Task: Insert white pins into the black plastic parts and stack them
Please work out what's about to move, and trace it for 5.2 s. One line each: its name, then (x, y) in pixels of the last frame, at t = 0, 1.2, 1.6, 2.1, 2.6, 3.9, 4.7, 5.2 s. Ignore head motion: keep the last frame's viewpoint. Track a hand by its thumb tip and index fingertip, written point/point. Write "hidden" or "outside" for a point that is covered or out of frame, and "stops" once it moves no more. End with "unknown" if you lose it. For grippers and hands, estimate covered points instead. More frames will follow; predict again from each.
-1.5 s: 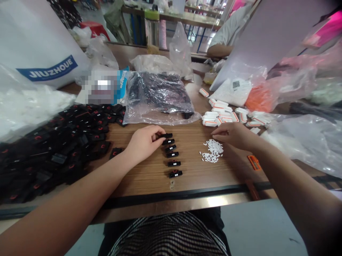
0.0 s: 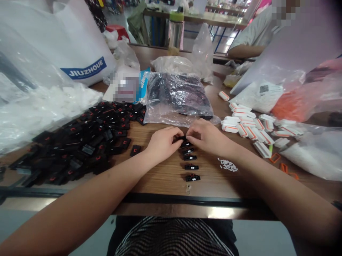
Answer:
green-handled pick tool: (271, 149) (271, 149) (271, 149) (271, 149) (271, 149) (271, 149) (271, 149) (289, 151)
small white pin: hidden (226, 149) (194, 138) (186, 137) (184, 137) (186, 139) hidden hidden
left hand: (180, 142)/(182, 139) (181, 141)/(182, 139) (180, 142)/(182, 140) (180, 142)/(182, 139) (180, 142)/(181, 140) (176, 143)/(181, 138) (191, 187)/(189, 176) (188, 184)/(190, 180)
right hand: (188, 137)/(188, 138) (229, 149)/(230, 151) (198, 136)/(198, 138) (187, 135)/(188, 138) (186, 137)/(187, 139) (247, 154)/(244, 155) (284, 173)/(284, 171) (271, 149)/(271, 150)

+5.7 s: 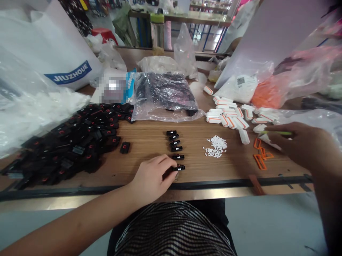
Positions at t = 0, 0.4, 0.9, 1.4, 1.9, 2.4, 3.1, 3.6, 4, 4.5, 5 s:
green-handled pick tool: (278, 133) (218, 152) (207, 158) (205, 159) (206, 158) (203, 169) (204, 162) (204, 164) (201, 160) (208, 153) (207, 152)
left hand: (174, 171)/(175, 170) (174, 172)/(175, 169) (173, 172)/(175, 168) (173, 172)/(175, 168) (174, 172)/(175, 168) (174, 172)/(174, 168) (173, 171)/(174, 169) (173, 172)/(174, 169) (173, 172)/(174, 170) (172, 173)/(172, 166) (172, 158)/(174, 153)
right hand: (267, 136)/(266, 132) (218, 145)/(215, 154) (206, 153)/(202, 161) (205, 154)/(200, 162) (207, 153)/(202, 160) (198, 168)/(196, 173) (201, 158)/(196, 166) (201, 158)/(196, 166) (196, 156)/(193, 165) (208, 147)/(201, 155) (206, 147)/(200, 154)

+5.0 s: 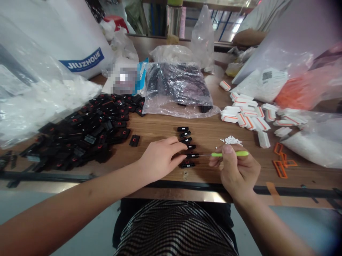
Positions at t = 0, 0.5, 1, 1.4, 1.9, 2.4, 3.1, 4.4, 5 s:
green-handled pick tool: (225, 154) (226, 154) (225, 155) (227, 157) (225, 158) (225, 157) (227, 157) (218, 161) (220, 138)
left hand: (183, 156)/(186, 151) (190, 159)/(190, 153) (189, 159)/(190, 157) (189, 160)/(189, 158) (189, 160)/(190, 158) (189, 159)/(190, 158) (190, 160)/(189, 159) (189, 162)/(188, 161) (185, 151)/(186, 146)
right hand: (225, 148)/(216, 156) (225, 147)/(217, 156) (223, 148)/(215, 155) (224, 150)/(215, 157) (223, 151)/(214, 158) (223, 151)/(214, 157) (226, 149)/(217, 156) (211, 157)/(211, 165) (218, 130)/(211, 140)

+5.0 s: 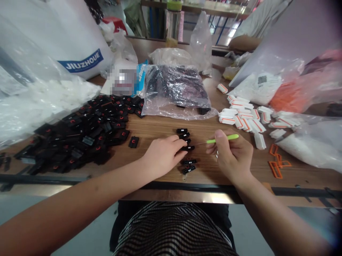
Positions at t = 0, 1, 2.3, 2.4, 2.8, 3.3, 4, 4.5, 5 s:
green-handled pick tool: (219, 139) (217, 144) (217, 143) (217, 143) (220, 142) (215, 130) (212, 133) (211, 134) (215, 134)
left hand: (184, 152)/(185, 147) (184, 153)/(184, 153) (184, 152)/(183, 152) (184, 153)/(183, 152) (183, 155)/(183, 156) (182, 148)/(183, 143) stops
right hand: (217, 132)/(210, 142) (215, 137)/(209, 146) (215, 136)/(210, 146) (214, 136)/(209, 146) (218, 133)/(211, 143) (215, 121)/(208, 132) (211, 124)/(205, 135) (209, 126)/(203, 136) (212, 127)/(206, 136)

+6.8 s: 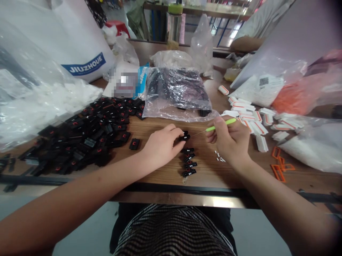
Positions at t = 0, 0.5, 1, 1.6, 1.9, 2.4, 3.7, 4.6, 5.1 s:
green-handled pick tool: (217, 127) (210, 129) (209, 129) (209, 133) (208, 130) (210, 132) (212, 132) (214, 130) (212, 119)
left hand: (182, 142)/(182, 139) (182, 142)/(183, 142) (182, 143)/(182, 143) (183, 143)/(182, 143) (183, 143)/(183, 143) (182, 144)/(183, 144) (182, 144)/(182, 144) (182, 145)/(182, 145) (180, 136)/(181, 128)
right hand: (216, 116)/(210, 128) (208, 119)/(204, 130) (207, 120)/(202, 130) (207, 125)/(202, 135) (204, 122)/(201, 132) (209, 124)/(203, 134) (211, 123)/(204, 133) (212, 122)/(205, 132) (211, 109)/(205, 121)

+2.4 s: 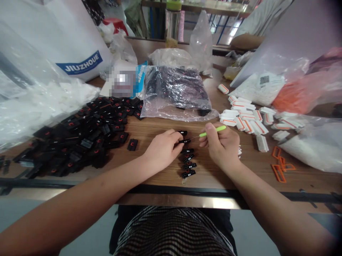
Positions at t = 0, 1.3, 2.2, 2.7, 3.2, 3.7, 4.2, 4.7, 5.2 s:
green-handled pick tool: (209, 132) (212, 132) (214, 131) (211, 119) (204, 123) stops
left hand: (181, 144)/(182, 144) (181, 145)/(182, 144) (181, 145)/(181, 145) (179, 137)/(180, 128) (180, 136)/(182, 134) stops
right hand: (208, 124)/(203, 134) (211, 123)/(204, 134) (212, 122)/(205, 133) (211, 109)/(205, 121) (204, 113)/(199, 124) stops

